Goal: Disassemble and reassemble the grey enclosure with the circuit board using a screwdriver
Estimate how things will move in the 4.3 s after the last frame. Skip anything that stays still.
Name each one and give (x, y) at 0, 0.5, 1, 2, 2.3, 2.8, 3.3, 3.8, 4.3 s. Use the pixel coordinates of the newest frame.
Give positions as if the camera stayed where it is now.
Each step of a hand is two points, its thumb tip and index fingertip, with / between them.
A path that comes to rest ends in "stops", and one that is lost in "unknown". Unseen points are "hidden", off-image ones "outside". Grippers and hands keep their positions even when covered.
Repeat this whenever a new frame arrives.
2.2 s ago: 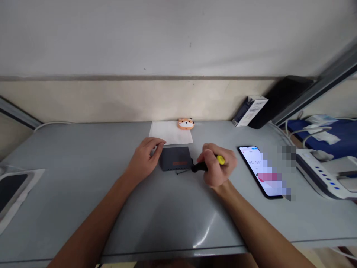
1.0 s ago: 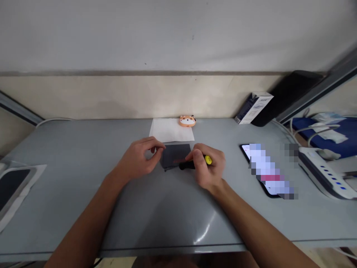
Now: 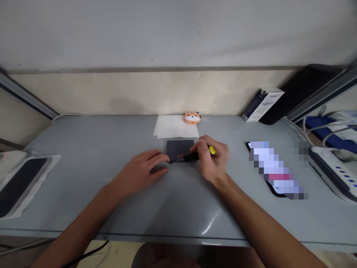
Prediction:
black and yellow screwdriver: (194, 156) (193, 158) (208, 139) (218, 131) (214, 136) (209, 139) (203, 152) (217, 136) (216, 134)
grey enclosure cover with red lettering: (181, 150) (181, 150) (181, 150) (180, 151) (176, 158) (172, 158) (173, 158) (173, 157) (173, 163)
left hand: (165, 168)/(169, 164) (167, 169)/(168, 167) (165, 137)/(166, 142) (170, 156)/(173, 144) (165, 144)/(175, 144) (169, 141)/(170, 138) (170, 148)/(174, 144) (171, 149)/(174, 143) (183, 145)/(183, 140)
right hand: (199, 142)/(193, 157) (198, 142)/(193, 157) (224, 124)/(212, 134) (235, 120)/(222, 128) (225, 122)/(217, 133) (220, 123)/(213, 136) (208, 131)/(205, 146) (232, 121)/(223, 133) (233, 120)/(221, 131)

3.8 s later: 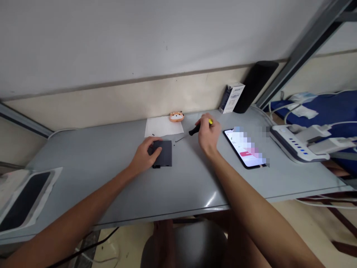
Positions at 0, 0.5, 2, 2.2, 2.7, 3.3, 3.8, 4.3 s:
black and yellow screwdriver: (195, 130) (194, 129) (186, 152) (190, 147) (200, 134) (185, 142) (198, 132) (185, 144)
grey enclosure cover with red lettering: (163, 153) (163, 158) (169, 164) (176, 159) (178, 156) (184, 149) (194, 147) (194, 147)
left hand: (160, 147)/(163, 142) (169, 142)/(170, 138) (165, 173)/(170, 148) (175, 172)/(172, 149) (179, 170)/(174, 145) (168, 167)/(169, 141) (164, 163)/(168, 143) (172, 161)/(176, 144)
right hand: (203, 116)/(198, 127) (205, 116)/(198, 126) (183, 135)/(192, 152) (186, 132)/(196, 146) (207, 119)/(201, 135) (187, 129)/(187, 143) (200, 116)/(198, 131) (185, 130)/(190, 145)

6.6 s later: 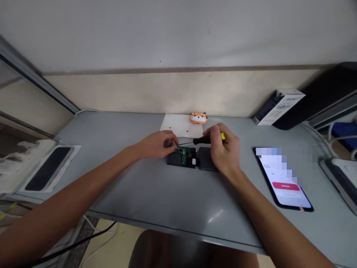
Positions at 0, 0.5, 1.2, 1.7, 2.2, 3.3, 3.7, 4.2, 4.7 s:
black and yellow screwdriver: (201, 140) (220, 130) (229, 128) (236, 126) (258, 143) (237, 146) (246, 143) (240, 144) (228, 153)
grey enclosure base tray: (181, 157) (181, 157) (183, 155) (185, 151) (179, 149) (174, 149) (171, 146) (171, 146) (174, 150)
green circuit board: (185, 156) (185, 156) (186, 155) (188, 151) (190, 185) (190, 180) stops
left hand: (175, 147)/(176, 147) (184, 129)/(185, 131) (191, 167)/(195, 148) (191, 162)/(198, 142) (193, 201)/(202, 176) (161, 147)/(164, 150) (199, 167)/(206, 161) (195, 159)/(205, 154) (170, 142)/(176, 138)
right hand: (212, 125)/(205, 138) (239, 116)/(225, 129) (252, 113)/(237, 125) (261, 114)/(244, 124) (263, 117)/(274, 139) (238, 125)/(252, 142) (257, 123)/(257, 145) (253, 125)/(250, 148) (236, 129)/(233, 151)

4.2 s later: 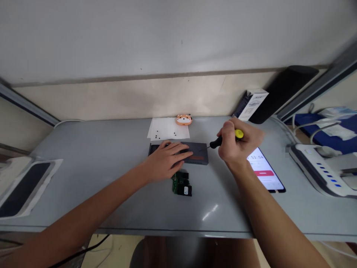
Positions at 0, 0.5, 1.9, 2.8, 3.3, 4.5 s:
black and yellow screwdriver: (218, 141) (209, 151) (204, 153) (212, 148) (208, 185) (193, 150)
grey enclosure base tray: (158, 150) (163, 154) (162, 152) (162, 152) (162, 152) (165, 154)
green circuit board: (181, 183) (181, 183) (181, 183) (181, 183) (178, 179) (163, 150)
left hand: (183, 160)/(193, 155) (158, 146)/(164, 142) (150, 143)/(154, 141) (145, 144)/(149, 138) (147, 146)/(151, 143) (150, 149)/(155, 148)
right hand: (226, 123)/(227, 144) (213, 129)/(213, 149) (214, 131)/(210, 151) (185, 151)/(185, 142) (179, 196)/(177, 175) (171, 151)/(168, 146)

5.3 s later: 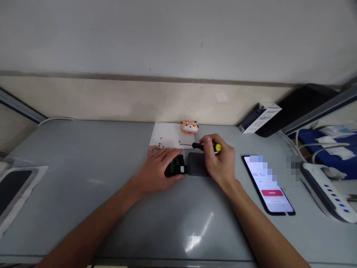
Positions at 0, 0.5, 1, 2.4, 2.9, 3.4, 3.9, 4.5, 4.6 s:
black and yellow screwdriver: (200, 146) (204, 145) (209, 147) (198, 151) (198, 152) (201, 152) (202, 154) (198, 154) (198, 155)
left hand: (182, 174)/(183, 152) (179, 173)/(181, 153) (173, 160)/(174, 155) (178, 172)/(182, 156) stops
right hand: (204, 136)/(200, 145) (217, 131)/(207, 143) (222, 130)/(212, 143) (201, 142)/(201, 146) (204, 140)/(203, 144) (206, 141)/(205, 146) (208, 141)/(207, 146) (200, 144)/(201, 149) (200, 144)/(200, 149)

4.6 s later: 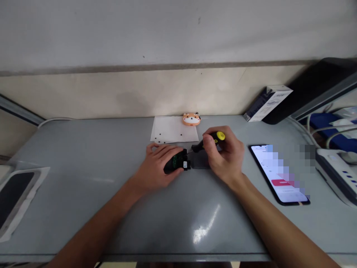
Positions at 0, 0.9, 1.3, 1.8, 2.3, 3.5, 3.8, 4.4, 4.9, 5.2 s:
black and yellow screwdriver: (200, 146) (185, 139) (190, 142) (195, 143) (203, 142) (196, 137) (203, 140) (198, 137) (203, 124) (203, 124)
tiny black board screw: (181, 135) (181, 135) (181, 135) (181, 135) (181, 135) (181, 135) (181, 135) (181, 135) (182, 135) (174, 137)
left hand: (181, 166)/(183, 150) (182, 166)/(179, 161) (182, 166)/(179, 160) (182, 166)/(181, 160) (181, 166)/(179, 160) (181, 165)/(178, 161) (181, 166)/(180, 160) (181, 165)/(181, 160) (180, 163)/(179, 158) (164, 148)/(165, 143)
right hand: (202, 135)/(203, 140) (174, 138)/(175, 139) (193, 129)/(187, 134) (202, 117)/(198, 127) (217, 111)/(205, 126) (211, 109)/(200, 124) (210, 112)/(205, 127) (195, 120)/(200, 126) (205, 114)/(208, 119) (210, 110)/(208, 119)

